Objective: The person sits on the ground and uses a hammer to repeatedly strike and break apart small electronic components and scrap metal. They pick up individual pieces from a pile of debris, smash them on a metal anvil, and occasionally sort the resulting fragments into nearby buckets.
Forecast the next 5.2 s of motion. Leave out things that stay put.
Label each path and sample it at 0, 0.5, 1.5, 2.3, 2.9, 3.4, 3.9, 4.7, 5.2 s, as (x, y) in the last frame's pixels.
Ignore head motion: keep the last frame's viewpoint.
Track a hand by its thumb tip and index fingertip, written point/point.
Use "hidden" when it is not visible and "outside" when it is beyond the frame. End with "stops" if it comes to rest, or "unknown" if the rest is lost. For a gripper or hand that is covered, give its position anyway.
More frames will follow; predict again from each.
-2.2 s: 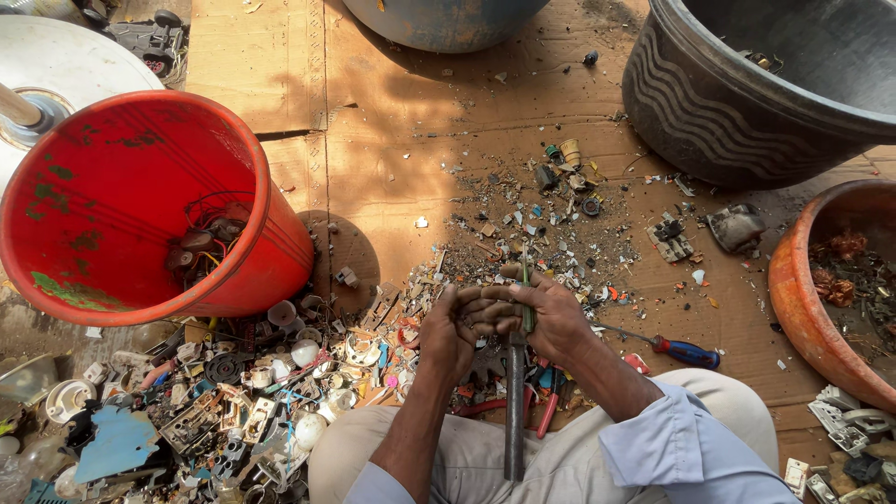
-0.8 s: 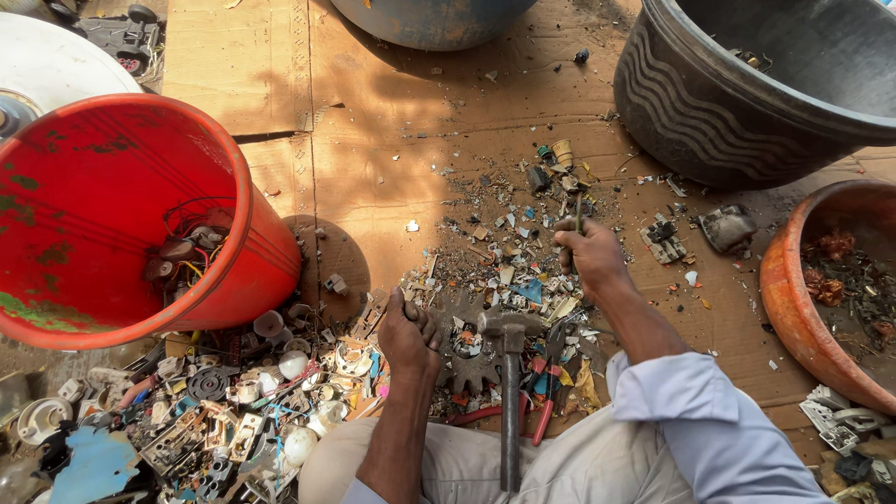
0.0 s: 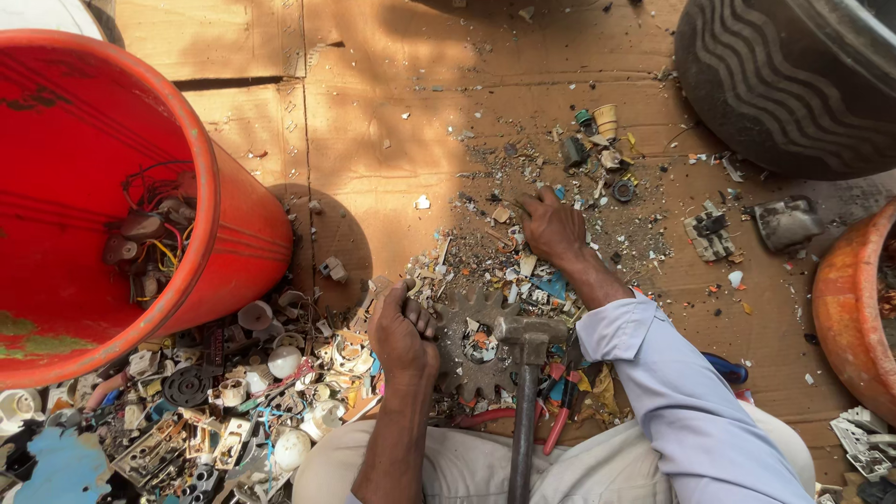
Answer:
green-handled screwdriver: (521, 210) (532, 210) (573, 243) hidden hidden (599, 194) (592, 274) (577, 308) (575, 299)
left hand: (397, 285)/(411, 285) (403, 281)/(415, 284) (416, 282)/(427, 282) (418, 284)/(428, 288) (423, 280)/(432, 282) (425, 281)/(434, 284) (481, 295)/(489, 295) (518, 315)/(526, 314) (512, 312)/(521, 309)
right hand: (522, 213)/(523, 197) (522, 216)/(535, 209) (553, 263)/(551, 237) (558, 225)/(541, 187) (549, 258)/(524, 236) (592, 200)/(591, 194) (561, 284)/(557, 286) (549, 309)/(540, 313) (542, 312)/(536, 307)

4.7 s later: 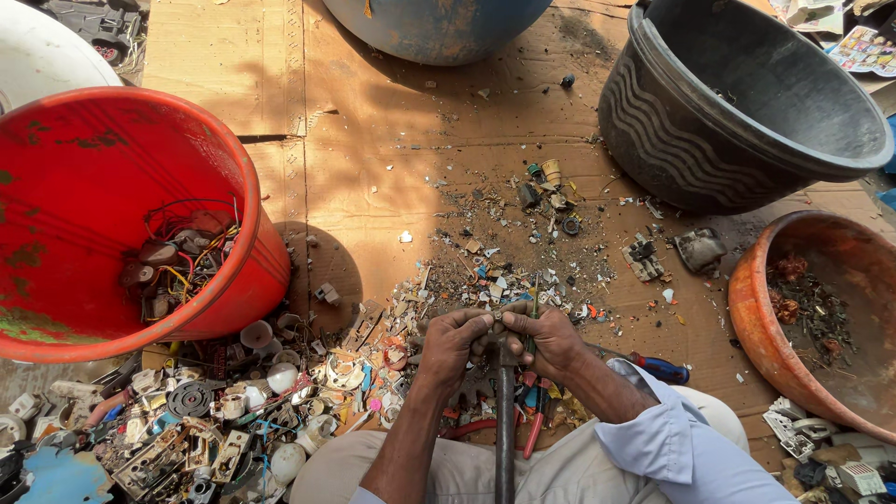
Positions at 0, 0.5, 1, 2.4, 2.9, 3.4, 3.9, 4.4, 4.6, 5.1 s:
green-handled screwdriver: (533, 309) (532, 303) (558, 259) (512, 251) (506, 259) (514, 248) (521, 240) (526, 233) (535, 230) (540, 324)
left hand: (486, 318)/(493, 318) (481, 316)/(489, 315) (444, 299)/(472, 314) (456, 298)/(459, 295) (457, 303)/(463, 303) (434, 293)/(438, 316) (432, 294)/(437, 316) (435, 291)/(439, 312) (443, 290)/(454, 303) (492, 333)/(497, 348)
right hand: (511, 312)/(504, 317) (506, 315)/(501, 312) (538, 269)/(530, 264) (497, 258)/(496, 260) (493, 265)/(491, 277) (534, 225)/(533, 215) (525, 239)/(519, 227) (518, 239)/(525, 236) (516, 237)/(523, 239) (513, 331)/(512, 332)

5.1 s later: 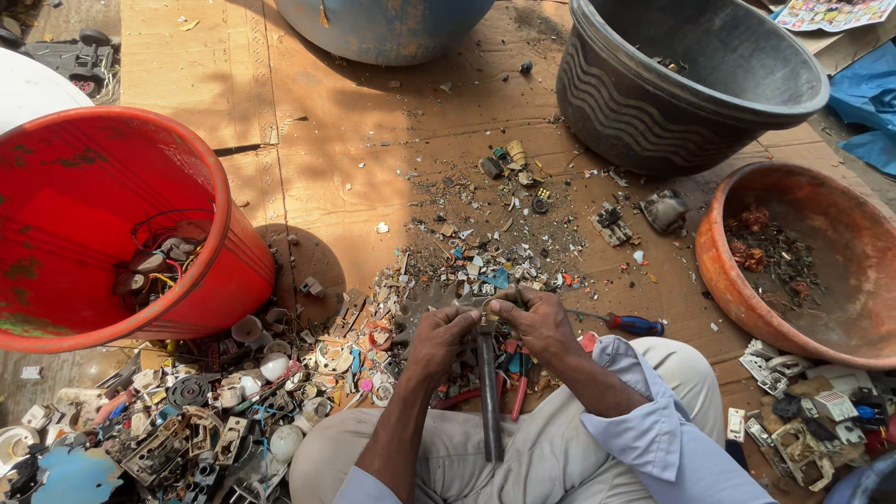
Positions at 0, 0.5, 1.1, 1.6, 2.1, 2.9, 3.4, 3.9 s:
metal-handled hammer: (489, 381) (489, 381) (489, 381) (489, 370) (504, 357) (467, 349) (462, 342) (459, 339)
green-handled screwdriver: (519, 298) (511, 317) (501, 296) (525, 299) stops
small round brass component: (487, 315) (479, 307) (467, 310) (403, 324) (411, 328) stops
left hand: (474, 311)/(481, 325) (464, 305)/(466, 317) (461, 313)/(466, 320) (415, 330)/(407, 340) (413, 325)/(405, 337) stops
right hand: (493, 306)/(493, 309) (501, 292)/(484, 299) (483, 303)/(477, 294) (502, 334)/(515, 321) (489, 341)/(494, 340) (459, 359)/(466, 351) (457, 347)/(467, 338) (457, 346)/(466, 345)

